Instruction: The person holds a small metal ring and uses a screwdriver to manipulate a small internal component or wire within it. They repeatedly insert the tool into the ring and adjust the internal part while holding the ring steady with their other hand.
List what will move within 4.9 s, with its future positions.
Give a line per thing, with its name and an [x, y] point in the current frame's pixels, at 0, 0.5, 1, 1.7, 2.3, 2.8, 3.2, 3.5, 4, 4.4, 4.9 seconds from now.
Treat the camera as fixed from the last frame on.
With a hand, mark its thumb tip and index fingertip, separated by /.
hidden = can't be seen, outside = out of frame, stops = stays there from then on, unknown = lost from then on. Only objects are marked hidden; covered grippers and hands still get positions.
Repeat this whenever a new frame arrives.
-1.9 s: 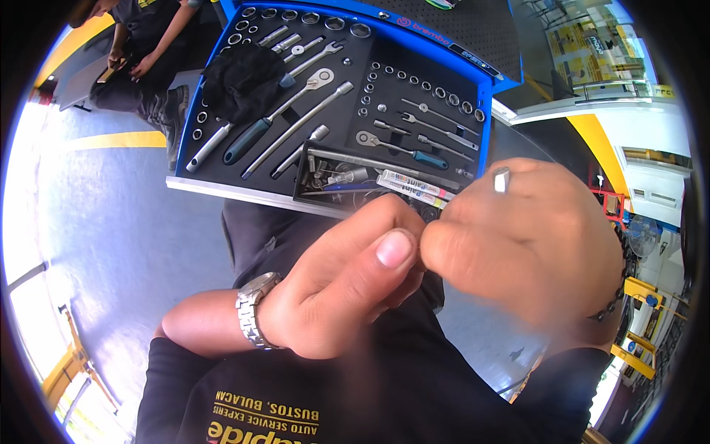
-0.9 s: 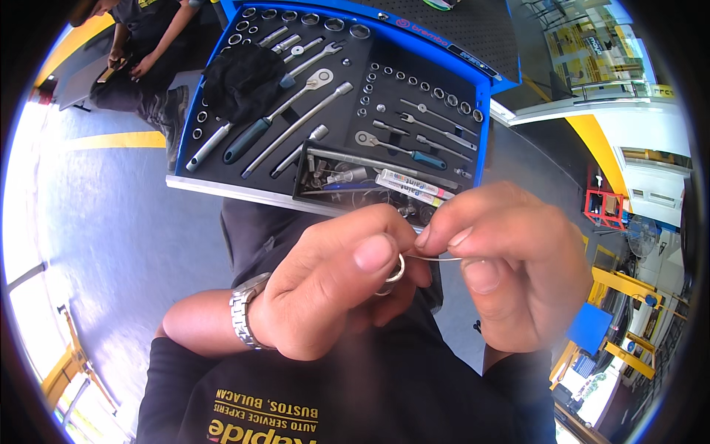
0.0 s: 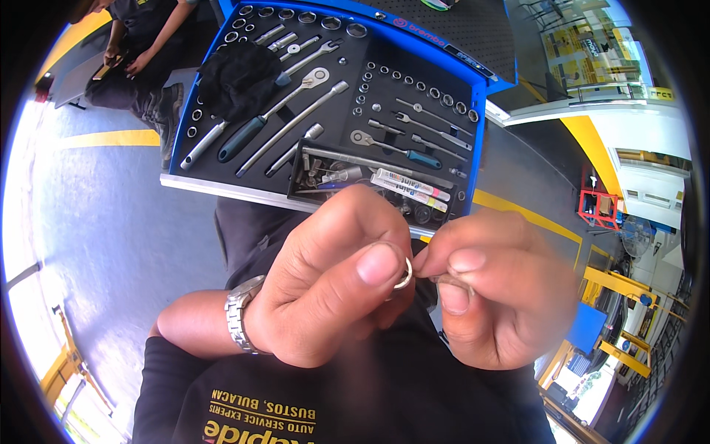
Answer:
small chrome socket (metal ring): [402, 274] [395, 260] [399, 261] [382, 255] [407, 268] [415, 306] [419, 278] [416, 269] [415, 266] [416, 271] [408, 266]
thin bent wire: [434, 279] [433, 272] [440, 268] [412, 257] [448, 258] hidden hidden hidden [448, 276] [443, 259] [433, 257]
left hand: [377, 258]/[391, 258] [372, 258]/[382, 239] [381, 278]/[404, 238] [359, 228]/[398, 240] [380, 245]/[415, 257] [390, 270]/[415, 294] [402, 268]/[423, 277] [400, 248]/[420, 267] [401, 239]/[414, 274] [402, 247]/[412, 277] [393, 250]/[404, 266]
right hand: [444, 285]/[469, 254] [460, 279]/[499, 240] [452, 268]/[496, 251] [413, 263]/[422, 228] [459, 294]/[432, 254] [427, 269]/[435, 257] [417, 273]/[437, 260] [417, 266]/[430, 260] [424, 271]/[430, 265] [421, 261]/[426, 254] [415, 257]/[420, 256]

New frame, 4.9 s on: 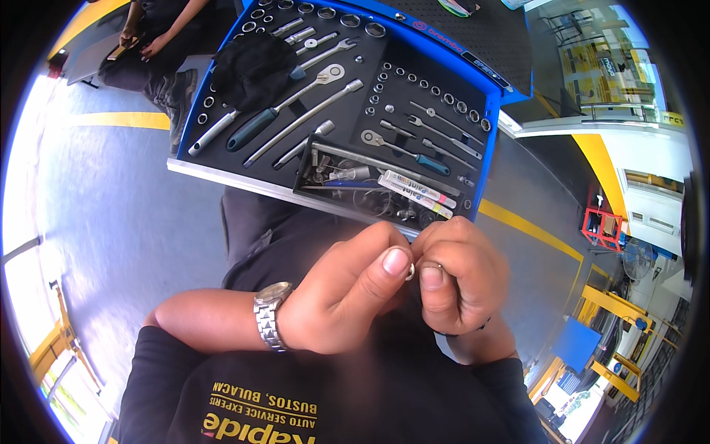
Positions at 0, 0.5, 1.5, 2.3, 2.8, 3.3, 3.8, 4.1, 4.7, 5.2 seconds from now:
small chrome socket (metal ring): [409, 271] [415, 291] hidden [369, 270] [372, 259] [376, 248] [373, 261] [373, 264] [385, 252] [378, 258]
thin bent wire: [435, 264] [433, 306] [413, 287] [390, 280] [398, 269] [394, 261] [392, 261] [397, 267] [402, 273] [388, 273]
left hand: [396, 254]/[405, 271] [405, 261]/[410, 304] [395, 236]/[392, 284] [380, 222]/[377, 272] [381, 235]/[373, 268] [372, 223]/[369, 259] [383, 226]/[374, 262] [379, 234]/[378, 269] [377, 227]/[384, 256] [377, 203]/[383, 250]
right hand: [417, 262]/[422, 262] [416, 297]/[433, 296] [400, 283]/[419, 278] [392, 277]/[405, 280] [411, 264]/[411, 269] [405, 261]/[416, 257] [401, 263]/[417, 262] [405, 262]/[415, 261] [406, 274]/[406, 276] [395, 277]/[404, 270]

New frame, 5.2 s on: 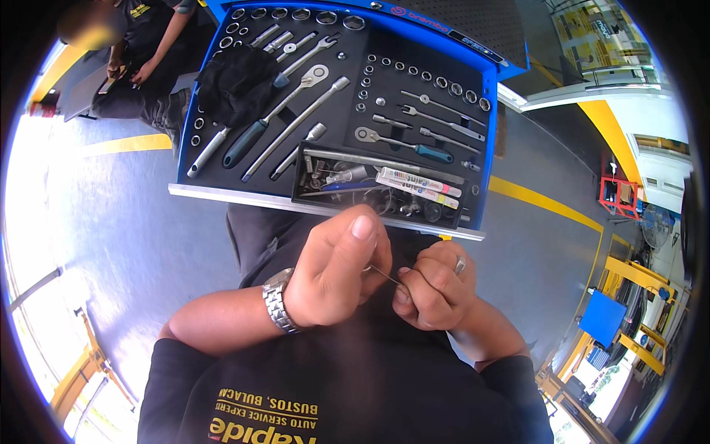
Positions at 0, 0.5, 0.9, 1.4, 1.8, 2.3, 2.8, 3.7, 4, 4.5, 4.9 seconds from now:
small chrome socket (metal ring): [368, 266] [347, 228] [343, 209] [331, 191] [328, 183] [345, 198] [363, 227] [367, 262] [375, 260] [371, 260] [303, 169]
thin bent wire: [387, 276] [368, 244] [361, 230] [352, 212] [364, 215] [376, 219] [385, 240] [405, 289] [404, 288] [414, 289] [453, 145]
left hand: [357, 213]/[377, 256] [320, 171]/[351, 211] [311, 158]/[344, 191] [306, 145]/[332, 178] [309, 146]/[334, 182] [335, 155]/[353, 209] [333, 220]/[368, 229] [323, 251]/[386, 261] [292, 258]/[393, 259] [255, 270]/[405, 270] [274, 135]/[317, 171]
right hand: [395, 280]/[402, 273] [385, 255]/[391, 253] [376, 244]/[381, 240] [360, 216]/[356, 233] [347, 228]/[359, 233] [378, 237]/[390, 237] [397, 290]/[395, 283] [419, 300]/[424, 296] [423, 301]/[425, 301] [431, 295]/[438, 296] [460, 155]/[462, 157]

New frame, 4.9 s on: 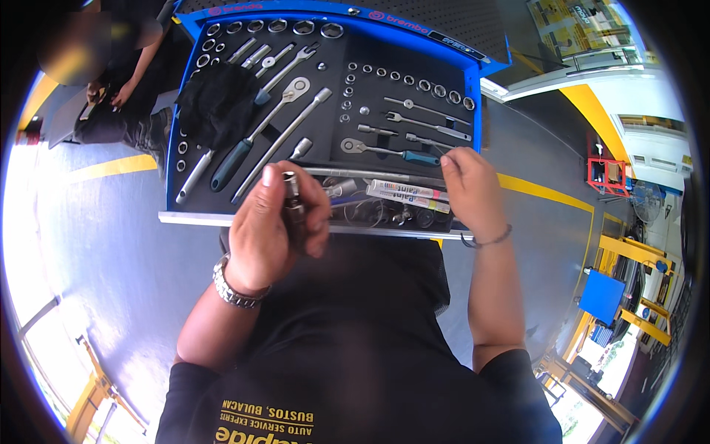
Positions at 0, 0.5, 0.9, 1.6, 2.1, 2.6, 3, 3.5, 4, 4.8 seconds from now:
small chrome socket (metal ring): [292, 194] [212, 187] [251, 203] [252, 185] [248, 191] [243, 192] [226, 135] [210, 129] [216, 123] [215, 121]
thin bent wire: [439, 150] hidden hidden hidden [462, 102] [444, 124] stops
blue drawer of sockets and ratchets: [326, 127] [326, 127] [323, 128] [329, 145] [325, 145] [322, 153] [320, 121] [300, 119] [315, 114] [315, 115]
blue drawer of screwdrivers and pliers: hidden hidden hidden hidden hidden hidden [321, 158] [290, 151] [299, 179] [297, 179]
left hand: [259, 163]/[306, 195] [228, 177]/[228, 194] [265, 190]/[269, 199] [266, 171]/[273, 188] [263, 177]/[269, 194] [269, 180]/[264, 193] [249, 119]/[251, 137] [228, 115]/[229, 128] [237, 108]/[237, 121] [233, 105]/[236, 119]
right hand: [447, 158]/[449, 160] [447, 167]/[442, 162] [465, 212]/[453, 215] [427, 218]/[427, 208] [454, 101]/[456, 98] [448, 217]/[457, 211] [385, 156]/[374, 157] [369, 131]/[362, 121] [357, 205]/[352, 220] [347, 201]/[353, 201]

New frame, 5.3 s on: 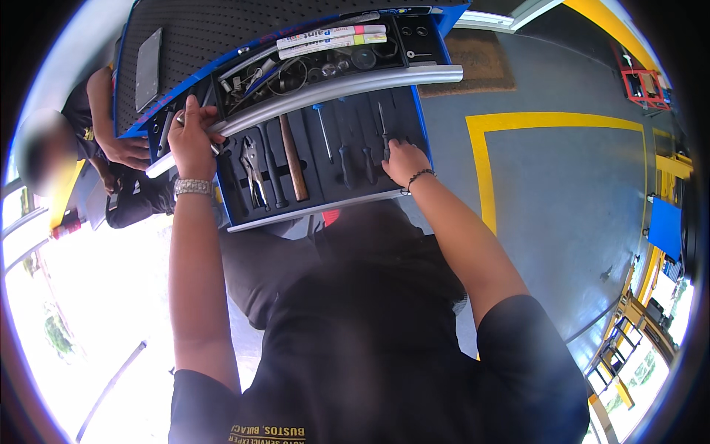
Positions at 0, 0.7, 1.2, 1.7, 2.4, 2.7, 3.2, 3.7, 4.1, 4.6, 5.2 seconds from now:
small chrome socket (metal ring): [181, 119] [179, 116] [179, 115] [177, 116] [178, 118] [179, 118] [179, 119] [178, 119] [178, 117] [194, 112] [202, 132]
blue drawer of sockets and ratchets: [297, 71] [295, 66] [293, 66] [292, 66] [290, 68] [291, 68] [288, 70] [287, 70] [287, 70] [274, 77] [269, 56]
blue drawer of screwdrivers and pliers: [322, 155] [318, 152] [318, 152] [318, 152] [318, 152] [318, 152] [318, 152] [318, 152] [315, 147] [290, 122] hidden
black and blue flathead screwdriver: [367, 157] [367, 157] [367, 157] [367, 157] [367, 157] [345, 147] [355, 162] [356, 168] [358, 166] [288, 199] outside
left hand: [191, 97]/[201, 107] [188, 96]/[200, 106] [189, 94]/[201, 103] [186, 94]/[201, 107] [187, 96]/[202, 112] [188, 96]/[204, 111] [187, 97]/[204, 111] [186, 97]/[204, 109] [185, 97]/[203, 111] [205, 92]/[213, 118] [211, 112]/[222, 130]
right hand: [387, 162]/[394, 150] [385, 173]/[396, 166] [384, 165]/[397, 163] [389, 164]/[399, 164] [361, 169]/[372, 170] [358, 165]/[374, 160] [376, 179]/[391, 170] [375, 181]/[389, 171] [375, 172]/[388, 173] [408, 192]/[416, 171] [469, 44]/[443, 39]

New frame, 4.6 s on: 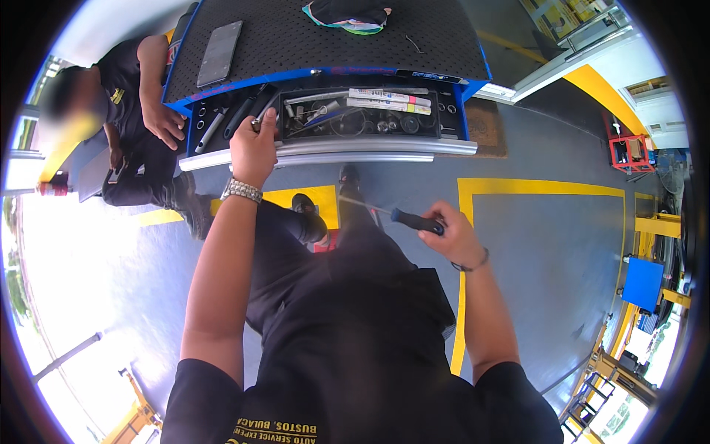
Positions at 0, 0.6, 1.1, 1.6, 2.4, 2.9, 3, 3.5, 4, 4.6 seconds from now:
small chrome socket (metal ring): [256, 124] [261, 145] [260, 149] [286, 55] [323, 38] [270, 53] [262, 48] [249, 37] [270, 39] [260, 22]
blue drawer of sockets and ratchets: [327, 117] [329, 97] [315, 68] [289, 36] stops
black and blue flathead screwdriver: [399, 216] [451, 110] [418, 13] [467, 32] [525, 59] [481, 91] [451, 86] [399, 66] [402, 65] [381, 56]
left hand: [274, 110]/[270, 135] [275, 130]/[277, 149] [224, 125]/[255, 138] [261, 36]/[313, 71] [285, 13]/[356, 67] [251, 39]/[307, 57] [261, 39]/[295, 44] [290, 37]/[266, 16] [319, 43]/[283, 12] [278, 4]/[276, 22]
right hand: [421, 235]/[429, 220] [489, 130]/[469, 121] [464, 59]/[450, 51] outside outside [525, 66]/[504, 18] [515, 98]/[499, 52] [473, 123]/[445, 99] [472, 124]/[440, 99] [446, 142]/[420, 85]

